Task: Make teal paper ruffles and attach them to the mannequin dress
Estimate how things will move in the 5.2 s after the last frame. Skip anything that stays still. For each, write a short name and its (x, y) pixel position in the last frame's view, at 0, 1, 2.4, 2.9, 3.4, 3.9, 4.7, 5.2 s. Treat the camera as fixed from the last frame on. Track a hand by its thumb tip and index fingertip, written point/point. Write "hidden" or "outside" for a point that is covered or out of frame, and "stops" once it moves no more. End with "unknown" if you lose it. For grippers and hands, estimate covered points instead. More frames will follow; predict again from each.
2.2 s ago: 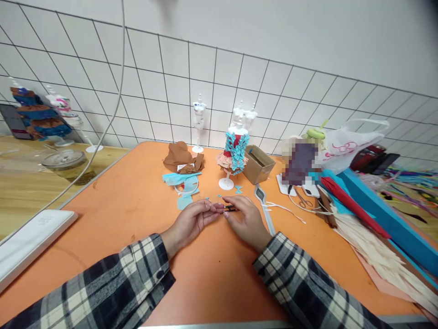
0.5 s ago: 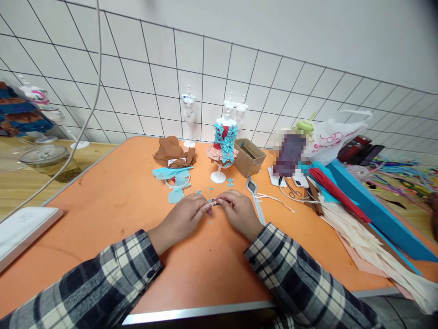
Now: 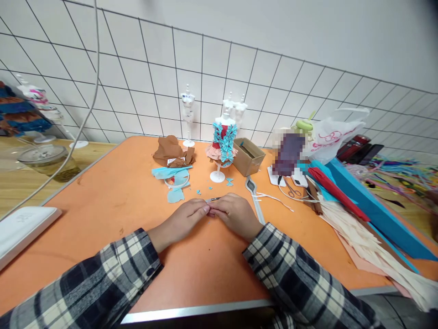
small teal paper piece: (175, 195) hidden hidden (208, 220) (207, 220) stops
right hand: (209, 211)/(206, 209) (225, 198)/(220, 192) (224, 199)/(223, 200) (223, 202)/(220, 200) (223, 201)/(223, 202) (224, 202)/(222, 202) (224, 205)/(222, 200) (231, 194)/(225, 196)

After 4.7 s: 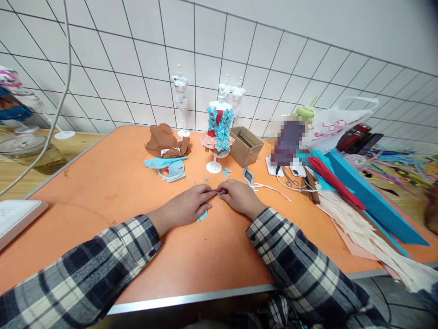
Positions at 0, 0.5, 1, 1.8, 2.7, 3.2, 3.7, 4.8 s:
black thread snips: (219, 192) (217, 189) (211, 185) stops
small teal paper piece: (203, 216) (200, 214) (198, 212) (200, 210) (207, 201) (206, 201) stops
left hand: (211, 205)/(220, 197) (212, 210)/(220, 193) (197, 217)/(200, 211) (192, 194)/(192, 194) (202, 210)/(203, 213) (201, 208)/(208, 206) (205, 209)/(206, 208) (202, 206)/(204, 209)
right hand: (221, 196)/(218, 191) (227, 185)/(221, 187) (213, 201)/(208, 201) (205, 218)/(206, 220) (211, 210)/(209, 211) (211, 210)/(212, 207) (208, 208)/(208, 209) (208, 204)/(207, 204)

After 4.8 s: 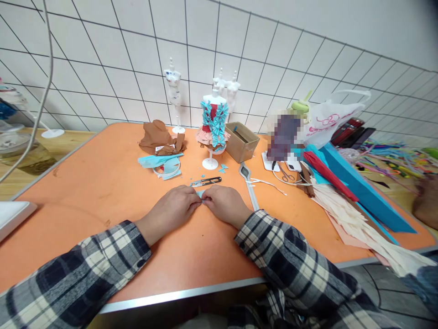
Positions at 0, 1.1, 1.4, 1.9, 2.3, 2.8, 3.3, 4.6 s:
small teal paper piece: (201, 195) (202, 197) (202, 199) (203, 201) (204, 201) (199, 201) (202, 201) (201, 183)
left hand: (199, 202)/(201, 206) (199, 203)/(203, 205) (201, 202)/(202, 206) (200, 201)/(201, 206) (200, 201)/(203, 204) (201, 204)/(204, 198) (197, 201)/(199, 204) (192, 186)/(195, 189)
right hand: (205, 200)/(204, 201) (205, 200)/(206, 202) (205, 199)/(205, 200) (205, 199)/(205, 200) (206, 199)/(206, 201) (204, 200)/(205, 201) (204, 200)/(204, 201) (214, 178)/(212, 179)

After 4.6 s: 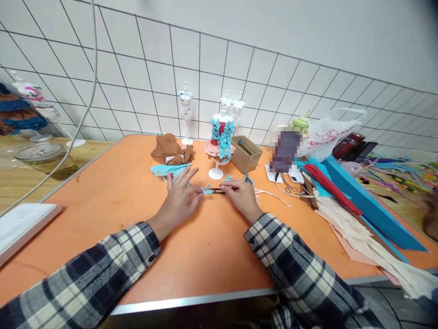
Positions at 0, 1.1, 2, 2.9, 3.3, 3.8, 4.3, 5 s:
small teal paper piece: (208, 192) (211, 195) (209, 201) (205, 192) (210, 214) (205, 212) (207, 196) (211, 221)
left hand: (200, 195)/(202, 198) (205, 199)/(207, 200) (205, 203)/(206, 205) (202, 195)/(202, 197) (203, 210)/(209, 214) (201, 211)/(201, 214) (206, 198)/(204, 201) (203, 213)/(208, 218)
right hand: (221, 187)/(219, 188) (206, 199)/(209, 194) (209, 202)/(204, 199) (207, 202)/(205, 200) (209, 210)/(211, 209) (207, 210)/(208, 212) (208, 201)/(206, 201) (212, 204)/(211, 204)

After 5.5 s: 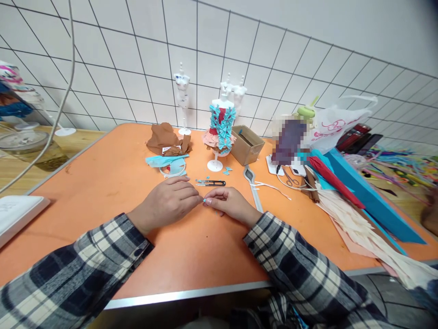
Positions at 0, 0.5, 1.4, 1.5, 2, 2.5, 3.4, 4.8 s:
small teal paper piece: (205, 201) (205, 199) (203, 203) (204, 203) hidden hidden (183, 166) (190, 161)
left hand: (198, 200)/(202, 205) (199, 201)/(201, 202) (204, 206)/(202, 208) (204, 205)/(202, 208) (203, 203)/(203, 207) (203, 204)/(203, 206) (186, 176)/(185, 167) (202, 195)/(190, 162)
right hand: (204, 201)/(204, 203) (203, 201)/(204, 200) (209, 204)/(203, 204) (209, 203)/(203, 197) (206, 204)/(202, 203) (207, 202)/(201, 202) (200, 180)/(201, 179) (201, 190)/(202, 192)

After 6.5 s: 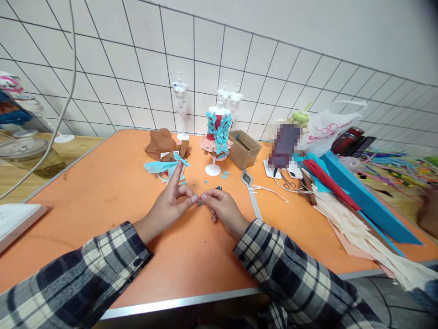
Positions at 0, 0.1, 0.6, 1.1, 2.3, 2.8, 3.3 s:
small teal paper piece: (181, 160) (179, 159) (184, 162) (193, 166) (208, 192) (206, 192) (202, 187)
left hand: (197, 197)/(180, 162) (198, 197)/(180, 161) (198, 200)/(184, 163) (199, 202)/(191, 167) (199, 197)/(201, 196) (201, 195)/(201, 199) (199, 191)/(198, 196)
right hand: (201, 196)/(199, 201) (201, 195)/(198, 199) (198, 198)/(195, 197) (199, 196)/(198, 197) (200, 197)/(205, 191) (201, 198)/(203, 189) (200, 200)/(204, 183)

